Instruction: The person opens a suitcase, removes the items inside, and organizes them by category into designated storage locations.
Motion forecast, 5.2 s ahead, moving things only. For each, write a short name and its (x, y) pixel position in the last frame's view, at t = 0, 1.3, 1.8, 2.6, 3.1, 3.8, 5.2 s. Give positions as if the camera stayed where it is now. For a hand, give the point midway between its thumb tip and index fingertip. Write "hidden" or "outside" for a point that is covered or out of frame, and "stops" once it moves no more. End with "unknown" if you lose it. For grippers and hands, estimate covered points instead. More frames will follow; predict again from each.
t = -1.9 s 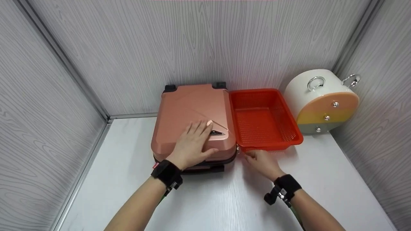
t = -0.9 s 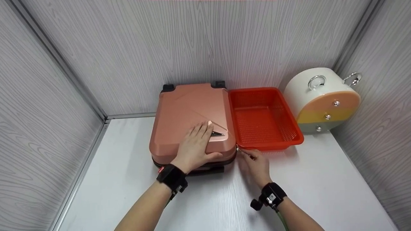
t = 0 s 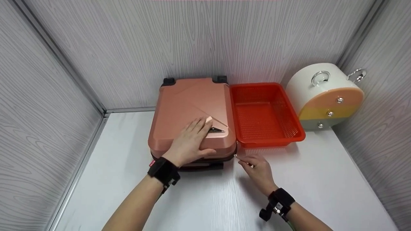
right hand: (236, 157) (199, 169) (233, 137) (208, 137) stops

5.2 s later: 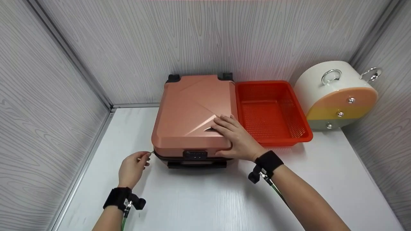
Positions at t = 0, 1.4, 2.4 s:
rose-gold hard-shell suitcase: (196, 118) (197, 118) (188, 127)
left hand: (148, 151) (179, 132) (178, 147)

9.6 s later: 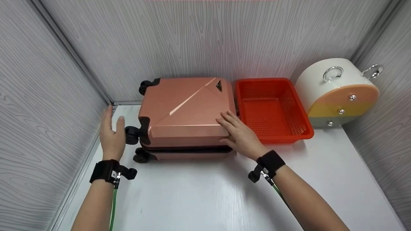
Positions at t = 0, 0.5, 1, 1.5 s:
left hand: (117, 109) (167, 124) (169, 126) (174, 129)
right hand: (216, 126) (216, 126) (219, 125) (223, 121)

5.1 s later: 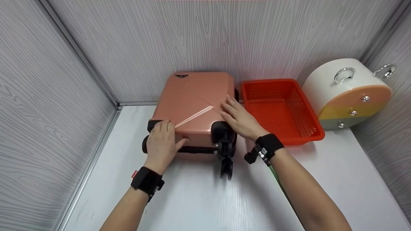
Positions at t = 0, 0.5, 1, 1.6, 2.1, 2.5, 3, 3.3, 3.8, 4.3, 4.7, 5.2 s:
left hand: (177, 128) (183, 131) (219, 158) (210, 155) (194, 153) (169, 152) (145, 146) (143, 136) (147, 130) (159, 112) (190, 128) (192, 131)
right hand: (218, 105) (211, 115) unknown

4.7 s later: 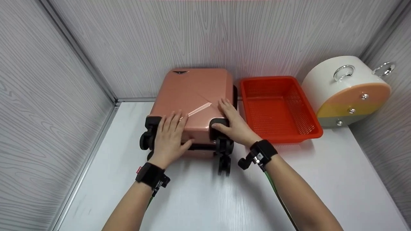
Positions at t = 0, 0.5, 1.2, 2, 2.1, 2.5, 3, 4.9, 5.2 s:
rose-gold hard-shell suitcase: (192, 110) (192, 110) (189, 107) (172, 104) (165, 106) (160, 111) (160, 115) (162, 119) (162, 119)
left hand: (187, 124) (190, 127) (183, 128) (139, 112) (132, 111) (105, 111) (98, 118) (129, 121) (197, 138)
right hand: (214, 109) (224, 113) (227, 98) (217, 142) stops

